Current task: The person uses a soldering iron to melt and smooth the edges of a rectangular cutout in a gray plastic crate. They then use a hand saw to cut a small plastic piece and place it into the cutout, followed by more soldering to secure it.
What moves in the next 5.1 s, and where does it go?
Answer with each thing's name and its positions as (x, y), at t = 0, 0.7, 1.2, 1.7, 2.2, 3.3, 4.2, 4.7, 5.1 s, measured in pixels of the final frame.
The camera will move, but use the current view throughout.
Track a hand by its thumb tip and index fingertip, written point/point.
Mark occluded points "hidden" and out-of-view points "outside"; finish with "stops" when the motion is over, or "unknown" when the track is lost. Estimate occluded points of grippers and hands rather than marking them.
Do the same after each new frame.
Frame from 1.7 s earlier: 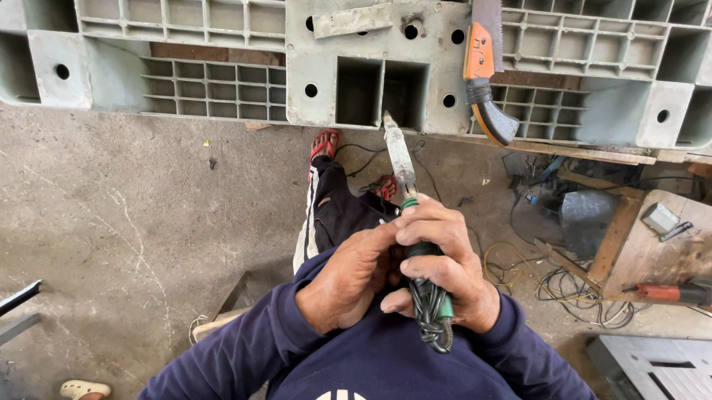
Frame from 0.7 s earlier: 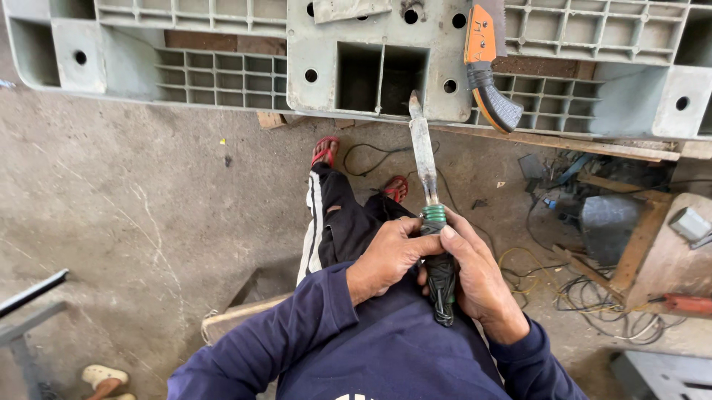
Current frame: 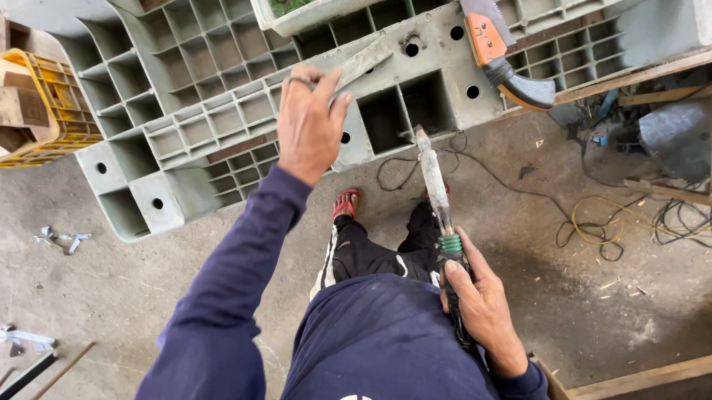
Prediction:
soldering iron with green and black handle: (448, 237) (498, 248) (493, 262) (491, 265) (474, 259) (467, 255) (668, 210) outside outside
small gray plastic strip: (356, 66) (406, 127) (420, 138) (423, 136) (425, 136) (424, 136) (495, 156) (674, 20) outside
left hand: (349, 96)/(337, 69) (398, 141)/(388, 132) (408, 149)/(403, 137) (412, 146)/(406, 135) (407, 149)/(407, 132) (408, 148)/(401, 136) (488, 183)/(484, 167) (662, 48)/(652, 39) outside
right hand: (450, 268)/(455, 232) (491, 276)/(509, 241) (484, 292)/(502, 258) (481, 294)/(500, 261) (463, 290)/(474, 262) (459, 286)/(467, 260) (653, 247)/(674, 218) outside outside

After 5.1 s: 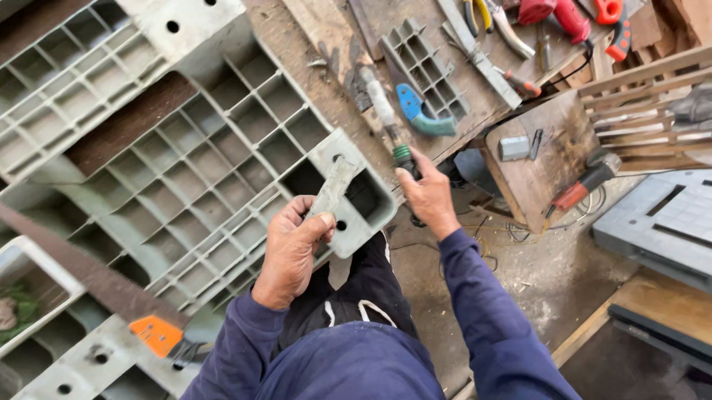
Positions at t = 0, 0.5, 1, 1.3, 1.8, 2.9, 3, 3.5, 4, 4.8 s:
soldering iron with green and black handle: (397, 143) (388, 122) (396, 126) stops
small gray plastic strip: (330, 193) (399, 142) (436, 131) (458, 144) (471, 170) (372, 206) (342, 230) (141, 342) (187, 257) (357, 147)
hand saw with orange and black handle: (125, 303) (125, 303) (125, 303) (125, 303) (125, 303) (125, 303) (125, 303) (135, 297) (262, 236) (407, 204)
left hand: (328, 216)/(325, 206) (400, 163)/(394, 157) (435, 148)/(429, 141) (444, 168)/(441, 163) (457, 180)/(456, 169) (368, 213)/(361, 211) (338, 240)/(333, 239) (134, 375)/(149, 368) (169, 284)/(181, 282) (347, 144)/(340, 151)
right hand: (400, 171)/(409, 148) (398, 154)/(404, 130) (471, 152)/(477, 127) (472, 158)/(476, 130) (477, 180)/(481, 163) (382, 207)/(374, 201) (354, 226)/(344, 221) (222, 362)/(172, 317) (335, 298)/(323, 256) (460, 272)/(449, 244)

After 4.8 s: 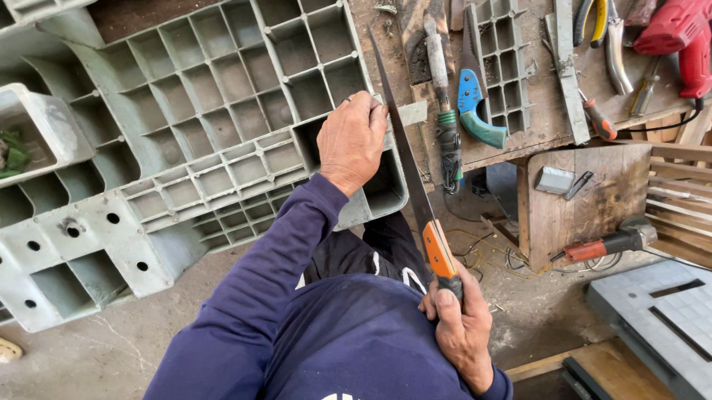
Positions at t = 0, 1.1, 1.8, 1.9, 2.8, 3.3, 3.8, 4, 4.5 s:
hand saw with orange and black handle: (421, 202) (414, 177) (426, 192) (424, 196) (432, 204) (436, 211) (392, 112) (399, 131) (438, 209)
left hand: (384, 110)/(374, 115) (385, 121)/(376, 115) (372, 142)/(381, 111) (370, 142)/(381, 108) (372, 146)/(382, 109) (373, 147)/(384, 110) stops
right hand: (444, 292)/(446, 257) (437, 263)/(435, 232) (459, 285)/(462, 246) (458, 291)/(460, 252) (483, 312)/(484, 268) (488, 320)/(491, 277) (421, 189)/(425, 152) (438, 233)/(444, 192) (495, 325)/(499, 279)

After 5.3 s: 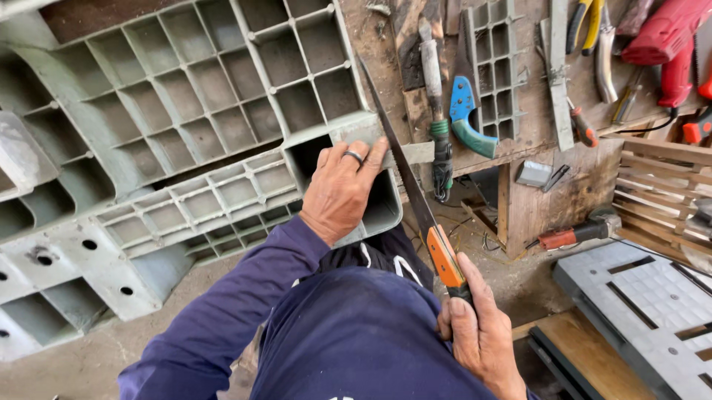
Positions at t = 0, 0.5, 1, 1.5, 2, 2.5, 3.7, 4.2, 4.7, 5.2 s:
hand saw with orange and black handle: (423, 211) (429, 228) (419, 197) (419, 194) (407, 166) (421, 192) (411, 192) (445, 249) (445, 242) (437, 263)
left hand: (370, 174)/(381, 141) (382, 167)/(386, 141) (377, 172)/(386, 144) (379, 171)/(386, 142) (377, 171)/(387, 142) (376, 172)/(386, 142) (378, 164)/(384, 140) (380, 169)/(384, 142) stops
right hand: (455, 300)/(464, 256) (463, 329)/(474, 283) (455, 298)/(462, 246) (455, 292)/(467, 240) (428, 239)/(439, 195) (459, 287)/(462, 235) (437, 278)/(446, 236) (497, 325)/(500, 272) (488, 352)/(496, 296) (471, 376)/(480, 326)

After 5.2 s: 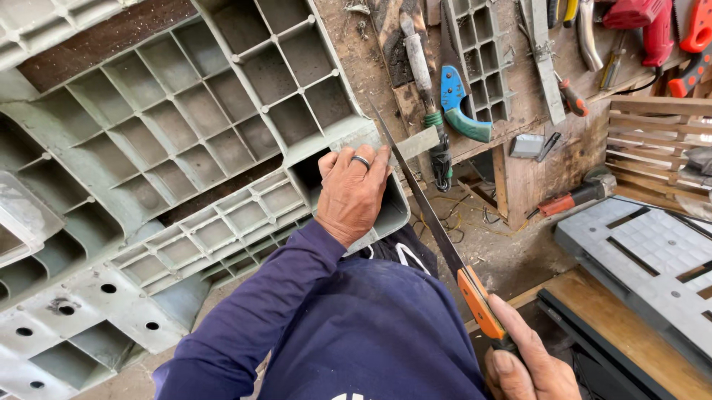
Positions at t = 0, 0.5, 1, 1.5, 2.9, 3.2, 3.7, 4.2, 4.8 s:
small gray plastic strip: (400, 150) (402, 152) (403, 151) (402, 145) hidden (375, 44) (374, 117) (374, 175) (381, 159)
hand saw with orange and black handle: (452, 254) (402, 162) (451, 245) (409, 190) (434, 170) (629, 75) (524, 116) (499, 160) (431, 189)
left hand: (387, 171)/(385, 147) (385, 174)/(389, 150) (385, 174)/(386, 149) (380, 162)/(382, 139) (288, 134)/(332, 115) (322, 72)/(311, 61) (380, 19)/(377, 16) (347, 190)/(385, 186) (371, 178)/(364, 152)
right hand: (500, 358)/(501, 310) (434, 249)/(429, 218) (485, 323)/(488, 265) (437, 269)/(443, 227) (542, 264)/(505, 202) outside/(682, 153) (564, 247)/(574, 187) (505, 284)/(526, 227) (449, 291)/(461, 242)

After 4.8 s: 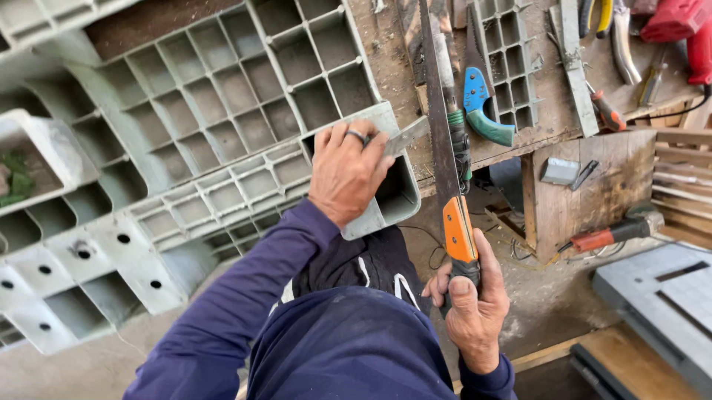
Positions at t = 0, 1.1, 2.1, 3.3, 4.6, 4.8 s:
small gray plastic strip: (398, 140) (403, 141) hidden (414, 136) (411, 129) (414, 137)
hand saw with orange and black handle: (447, 176) (446, 232) (418, 148) (419, 172) (424, 172) (425, 184)
left hand: (388, 163)/(383, 135) (399, 157)/(393, 139) (396, 110)/(376, 52) (391, 102)/(360, 50) stops
right hand: (459, 285)/(477, 236) (478, 328)/(486, 285) (449, 224)/(451, 186) (445, 269)/(455, 226) (458, 262)/(460, 217) (456, 269)/(465, 224)

